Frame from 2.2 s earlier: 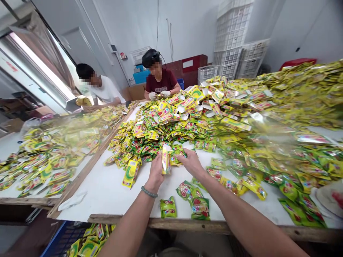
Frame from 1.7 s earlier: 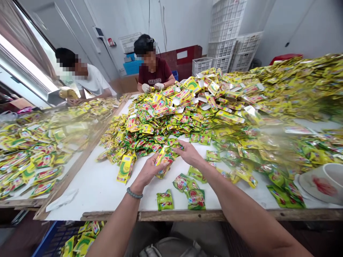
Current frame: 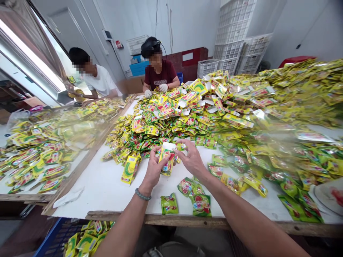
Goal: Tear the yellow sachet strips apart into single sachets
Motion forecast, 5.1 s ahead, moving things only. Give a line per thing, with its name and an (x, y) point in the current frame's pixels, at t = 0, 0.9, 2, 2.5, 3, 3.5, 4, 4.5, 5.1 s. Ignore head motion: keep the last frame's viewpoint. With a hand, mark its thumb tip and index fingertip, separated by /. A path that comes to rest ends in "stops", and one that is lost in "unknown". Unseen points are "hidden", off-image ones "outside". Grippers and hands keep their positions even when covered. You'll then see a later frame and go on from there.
yellow snack carton: (167, 159) (166, 169) (165, 169) (163, 171) hidden hidden hidden hidden hidden
yellow snack carton: (130, 168) (130, 168) (130, 168) (130, 168) (130, 168) (130, 168) (130, 168) (130, 168) (138, 159)
yellow sachet: hidden hidden hidden hidden (173, 158) (186, 155) (184, 150) (172, 161) (171, 159)
yellow sachet: hidden hidden hidden hidden hidden (177, 146) (175, 151) (168, 161) (169, 159)
right hand: (173, 151)/(174, 146) (169, 157)/(169, 160) (171, 158)/(167, 159) (170, 155)/(165, 155) (175, 163)/(171, 163) (188, 152)/(187, 149) (179, 147)/(184, 149) (167, 161)/(169, 158) (167, 160)/(169, 160)

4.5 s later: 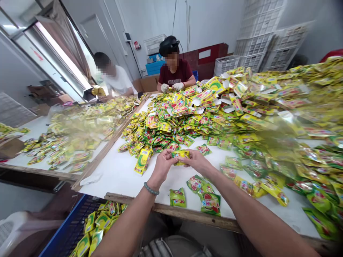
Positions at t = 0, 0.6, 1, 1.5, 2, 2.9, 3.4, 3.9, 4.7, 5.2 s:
yellow snack carton: (143, 160) (150, 151) (171, 159) (176, 162) (174, 160) (180, 163) (176, 163) (176, 162) (174, 158) (175, 161)
yellow sachet: (183, 157) (182, 155) (188, 152) (190, 150) (191, 151) (190, 149) (185, 149) hidden hidden hidden
yellow sachet: (178, 157) (180, 155) (187, 152) (189, 151) (190, 151) (189, 149) (184, 149) hidden hidden hidden
left hand: (180, 157)/(173, 152) (156, 155)/(144, 141) (168, 160)/(164, 149) (179, 159)/(178, 156) (176, 157)/(174, 154) (183, 163)/(183, 157) (180, 158)/(180, 154) (180, 157)/(179, 153) (176, 154)/(171, 146) (174, 153)/(171, 149)
right hand: (177, 157)/(179, 154) (178, 155)/(180, 156) (184, 152)/(185, 149) (188, 147)/(189, 147) (189, 148)/(191, 150) (185, 146)/(187, 145) (183, 150)/(184, 145) (181, 153)/(182, 157) (179, 153)/(179, 150) (179, 156)/(176, 148)

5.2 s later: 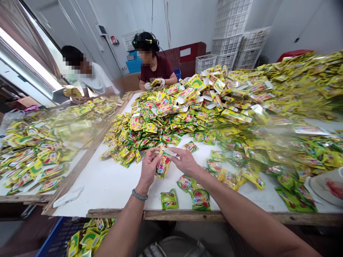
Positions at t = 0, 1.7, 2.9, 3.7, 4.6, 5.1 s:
yellow snack carton: (163, 163) outside hidden hidden hidden hidden
green sachet: (169, 200) (167, 193) (177, 154) (167, 157) (168, 157) (179, 146)
yellow sachet: hidden hidden (162, 156) (164, 156) (166, 157) (177, 146)
left hand: (162, 154)/(159, 150) (76, 218)/(70, 216) (163, 154)/(161, 155) (168, 156)/(164, 153) (165, 153)/(164, 154) (169, 140)/(167, 135)
right hand: (168, 157)/(164, 149) (169, 198)/(168, 189) (171, 152)/(174, 150) (167, 155)/(172, 156) (168, 151)/(177, 155) (178, 144)/(184, 148)

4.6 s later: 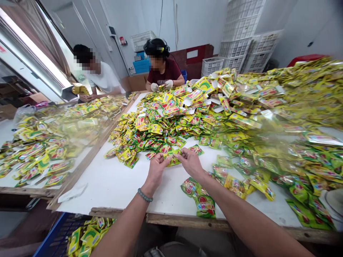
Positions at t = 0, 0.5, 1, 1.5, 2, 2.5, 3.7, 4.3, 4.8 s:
green sachet: (174, 158) (185, 148) (186, 147) (188, 145) (182, 147) (190, 144) (181, 149) hidden hidden
yellow sachet: (171, 158) (183, 148) (185, 146) (187, 144) (181, 146) (189, 143) (180, 149) hidden hidden
yellow snack carton: hidden hidden (174, 105) (178, 148) (170, 153) (173, 158) (173, 164) (174, 162) (173, 157)
left hand: (171, 153)/(169, 155) (175, 141)/(173, 135) (176, 116)/(176, 109) (170, 142)/(177, 143) (165, 147)/(172, 150) (177, 156)/(172, 150) (178, 155)/(175, 153) (178, 155)/(176, 152) (178, 153)/(171, 143)
right hand: (174, 151)/(183, 157) (184, 145)/(190, 150) (186, 144)/(191, 149) (184, 144)/(185, 145) (181, 149)/(181, 151) (192, 139)/(195, 144) (182, 149)/(183, 151) (178, 151)/(179, 158) (178, 151)/(175, 151)

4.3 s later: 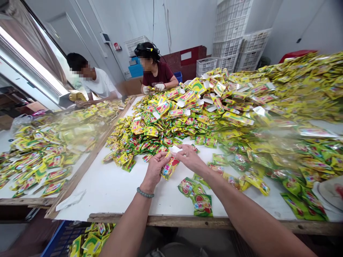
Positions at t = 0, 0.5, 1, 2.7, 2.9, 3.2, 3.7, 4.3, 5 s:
yellow snack carton: (169, 165) (167, 159) (168, 163) (92, 216) hidden hidden hidden hidden hidden
green sachet: (186, 187) (186, 187) (186, 187) (184, 186) (182, 184) (176, 163) (175, 161) (174, 156) (174, 158)
yellow sachet: hidden hidden hidden hidden hidden (120, 160) (142, 157) (164, 155) (166, 156)
left hand: (172, 157)/(170, 154) (172, 155)/(165, 146) (172, 157)/(165, 150) (108, 202)/(110, 198) unknown
right hand: (172, 153)/(174, 160) (171, 153)/(169, 153) (173, 154)/(171, 152) (187, 192)/(181, 179) (183, 186)/(181, 179) (173, 163)/(175, 165) (170, 161)/(176, 161) (171, 158)/(179, 157) (173, 155)/(181, 156)

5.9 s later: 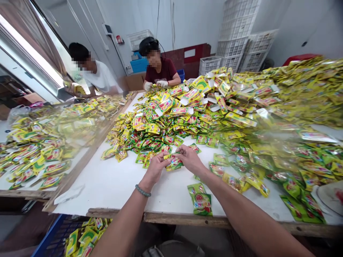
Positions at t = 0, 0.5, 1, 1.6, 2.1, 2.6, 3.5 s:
green sachet: (174, 162) (180, 152) (183, 147) (199, 143) (190, 142) (181, 149) (180, 153)
yellow sachet: (170, 159) (176, 150) (182, 145) (197, 142) (188, 141) (180, 149) (179, 153)
yellow snack carton: hidden hidden (187, 108) (186, 145) (174, 152) (173, 160) (172, 162)
left hand: (175, 160)/(172, 157) (180, 149)/(177, 146) (188, 118)/(185, 108) (189, 138)/(180, 143) (176, 150)/(172, 149) (178, 155)/(174, 152) (177, 155)/(173, 152)
right hand: (174, 153)/(176, 154) (175, 149)/(176, 149) (184, 146)/(183, 147) (200, 136)/(201, 136) (189, 140)/(189, 142) (180, 147)/(182, 146) (180, 150)/(179, 152)

